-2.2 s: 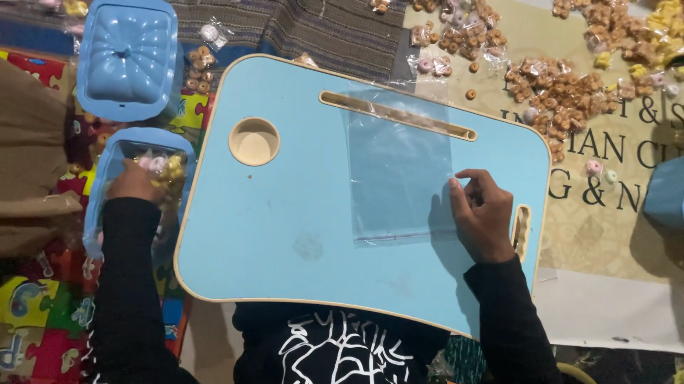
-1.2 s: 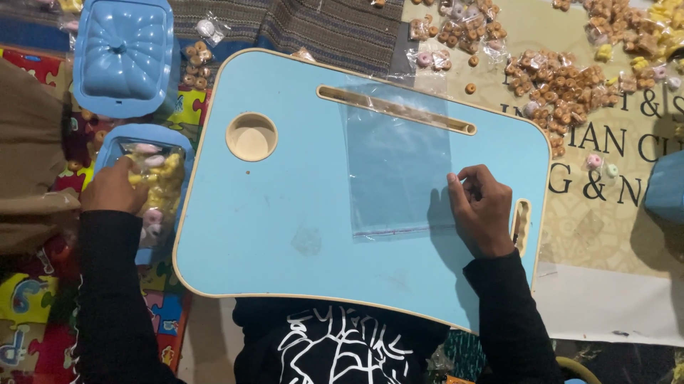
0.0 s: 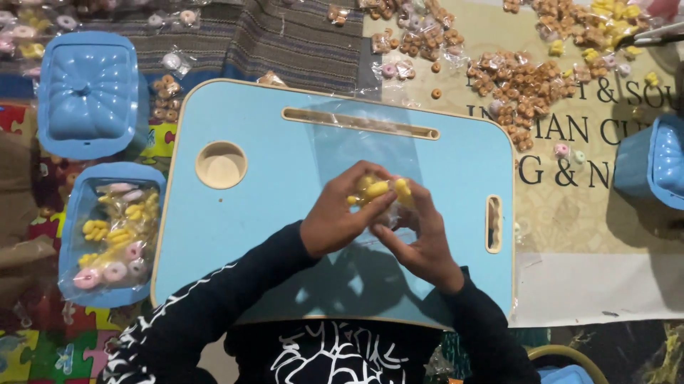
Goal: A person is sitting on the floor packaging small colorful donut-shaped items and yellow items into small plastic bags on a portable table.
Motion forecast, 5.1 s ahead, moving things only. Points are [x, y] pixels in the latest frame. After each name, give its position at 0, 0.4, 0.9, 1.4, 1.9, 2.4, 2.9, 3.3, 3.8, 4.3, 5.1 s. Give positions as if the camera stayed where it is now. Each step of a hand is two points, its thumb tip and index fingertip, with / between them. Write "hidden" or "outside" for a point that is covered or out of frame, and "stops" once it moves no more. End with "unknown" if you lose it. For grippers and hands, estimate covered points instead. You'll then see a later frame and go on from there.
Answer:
packet of yellow pieces: [370, 191] [303, 191] [270, 176] [264, 164] [256, 164] stops
packet of yellow pieces: [401, 191] [331, 191] [299, 184] [293, 175] [295, 167] stops
wrapped pale lavender donut: [391, 215] [389, 213] [409, 179] [358, 227] [289, 250] [111, 205] [134, 191] [67, 184] [370, 230] [359, 198] [352, 190]
wrapped lilac donut: hidden hidden hidden hidden hidden hidden hidden hidden hidden [381, 184] [365, 171]
left hand: [394, 199]/[394, 175] [321, 198]/[321, 173] [292, 184]/[282, 176] [288, 174]/[280, 153] [276, 271]/[267, 217] [122, 211]/[104, 206] [144, 204]/[122, 186] [89, 186]/[69, 172] [368, 240]/[359, 208] [367, 205]/[366, 167] [364, 188]/[357, 158]
right hand: [383, 227]/[397, 176] [390, 208]/[396, 181] [414, 186]/[415, 170] [366, 231]/[371, 218] [316, 269]/[302, 249] [308, 300]/[297, 284] [309, 297]/[299, 288] [309, 302]/[305, 292] [353, 250]/[352, 191] [391, 215]/[396, 167] [547, 210]/[558, 202]

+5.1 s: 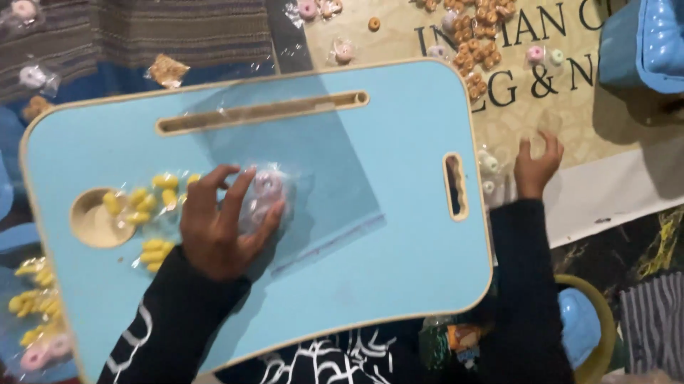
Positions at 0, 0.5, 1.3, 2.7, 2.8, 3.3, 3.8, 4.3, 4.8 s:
wrapped pale lavender donut: [256, 211] [272, 185] [240, 190] [224, 242] [224, 242] [224, 248] [203, 265] [205, 278] hidden
wrapped pink donut: [267, 197] [280, 166] [249, 175] [239, 212] [241, 210] [244, 212] [228, 207] [202, 222] [194, 226]
wrapped lilac donut: [268, 182] [271, 179] [278, 162] [290, 173] [292, 174] [309, 179] [321, 179] [374, 135] [384, 130]
wrapped pink donut: [535, 54] [535, 54] hidden hidden hidden hidden hidden [382, 145] [394, 143]
left hand: [275, 200]/[249, 171] [280, 210]/[249, 174] [283, 205]/[259, 172] [280, 206]/[271, 185] [280, 206]/[270, 184] [276, 205]/[269, 180] [251, 211]/[251, 180] [239, 206]/[233, 184] [291, 233]/[283, 202]
right hand: [526, 140]/[538, 128] [538, 57]/[561, 37] [520, 104]/[523, 102] [298, 207]/[281, 185] [300, 205]/[283, 183] [313, 191]/[299, 164] [320, 178]/[305, 162] [363, 133]/[368, 112] [368, 134]/[382, 106]

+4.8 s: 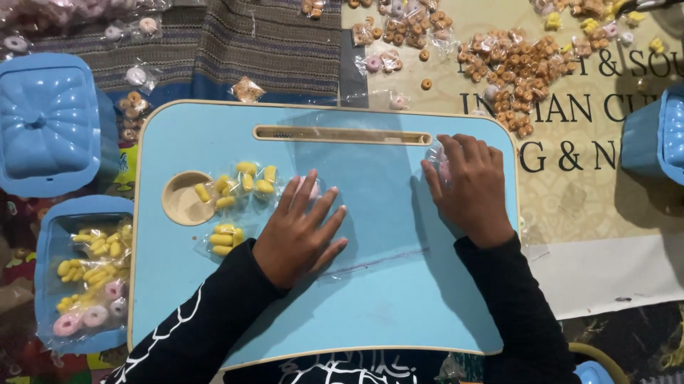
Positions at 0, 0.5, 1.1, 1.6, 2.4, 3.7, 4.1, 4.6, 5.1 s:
clear plastic bag: [358, 192] [355, 184] [366, 192] [364, 194] [370, 198] [382, 219] [379, 209] [393, 207] [392, 208]
wrapped pink donut: [445, 172] [448, 175] [457, 179] [377, 283] [369, 216] [385, 191] [382, 180] [404, 173] [406, 166]
left hand: [345, 235]/[342, 207] [360, 242]/[359, 232] [355, 233]/[350, 232] [354, 238]/[360, 225] [361, 243]/[367, 230] [405, 289]/[404, 283] [411, 301]/[413, 288] [372, 235]/[364, 213] [368, 236]/[363, 213]
right hand: [424, 161]/[439, 140] [447, 159]/[452, 162] [464, 158]/[457, 157] [392, 275]/[401, 269] [389, 284]/[392, 260] [362, 249]/[365, 204] [362, 228]/[369, 193] [372, 218]/[382, 189] [369, 221]/[389, 185]

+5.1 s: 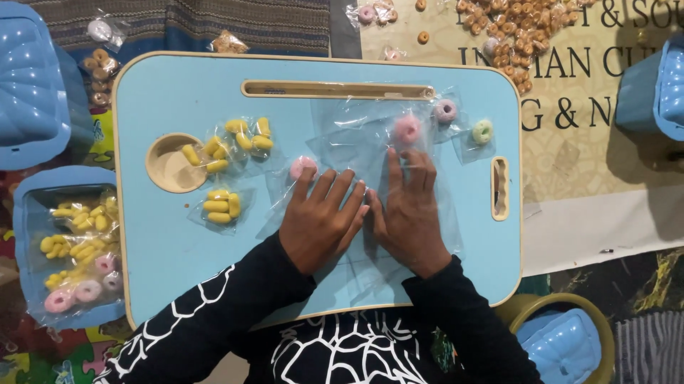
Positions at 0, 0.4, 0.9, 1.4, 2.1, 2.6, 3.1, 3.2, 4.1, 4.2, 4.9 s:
clear plastic bag: [390, 176] [389, 174] [388, 175] [385, 176] [385, 176] [384, 178] [390, 177] [389, 173] [402, 171] [401, 169] [381, 193]
wrapped pink donut: [406, 129] [409, 122] [409, 114] [398, 121] [395, 118] [397, 115] [397, 115] [401, 103] [395, 86] [394, 83] [390, 113]
left hand: [367, 206]/[361, 182] [364, 205]/[358, 182] [362, 206]/[357, 184] [358, 204]/[355, 183] [356, 205]/[354, 183] [355, 205]/[352, 184] [397, 176]/[397, 148] [414, 158]/[415, 121] [406, 139]/[400, 94] [406, 139]/[399, 96] [291, 158]/[292, 131]
right hand: [367, 190]/[388, 150] [366, 190]/[391, 151] [364, 192]/[401, 142] [358, 195]/[394, 140] [358, 191]/[396, 140] [355, 190]/[394, 142] [360, 188]/[394, 136] [371, 213]/[383, 178] [370, 247]/[393, 194] [376, 276]/[394, 223] [360, 198]/[360, 180]

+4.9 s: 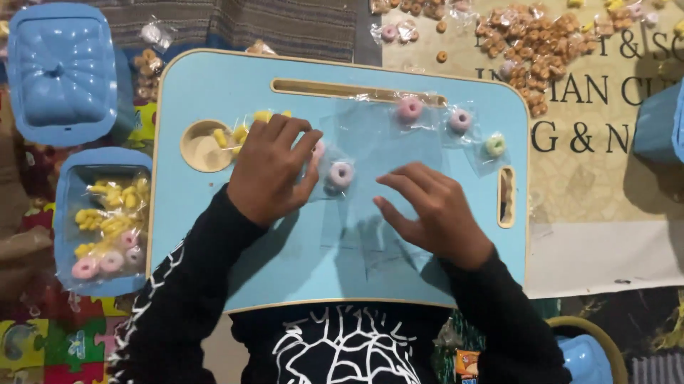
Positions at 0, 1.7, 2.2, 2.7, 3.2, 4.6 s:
wrapped pale lavender donut: [341, 174] [374, 177] [379, 176] [382, 167] [411, 140] [388, 187]
right hand: [378, 196]/[379, 179] [388, 201]/[372, 176] [406, 198]/[386, 171] [398, 188]/[390, 149] [438, 163]/[427, 127] [377, 292]/[380, 224]

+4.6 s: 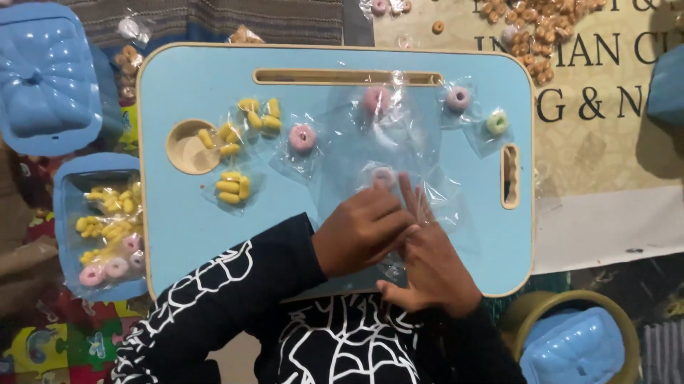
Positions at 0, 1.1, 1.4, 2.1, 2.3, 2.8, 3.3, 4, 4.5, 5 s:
clear plastic bag: [393, 171] [397, 172] [396, 170] [399, 172] [396, 172] [397, 170] [394, 168] [404, 178] [408, 170] [407, 163]
wrapped pale lavender donut: [383, 178] [370, 146] [367, 142] [369, 133] [369, 133] [369, 133] [373, 127] [380, 125] [385, 116] [385, 117]
left hand: [409, 230]/[406, 227] [389, 202]/[390, 183] [365, 183]/[353, 147] [366, 194]/[356, 154] [364, 193]/[354, 153] [364, 190]/[349, 148] [367, 189]/[352, 148] [404, 264]/[408, 242] [381, 245]/[399, 232] [398, 254]/[405, 240]
right hand: [378, 287]/[379, 216] [370, 231]/[374, 181] [364, 222]/[363, 176] [358, 217]/[359, 168] [354, 217]/[360, 163] [358, 214]/[365, 165] [359, 218]/[368, 161] [374, 224]/[373, 159] [380, 211]/[384, 152] [371, 201]/[381, 150]

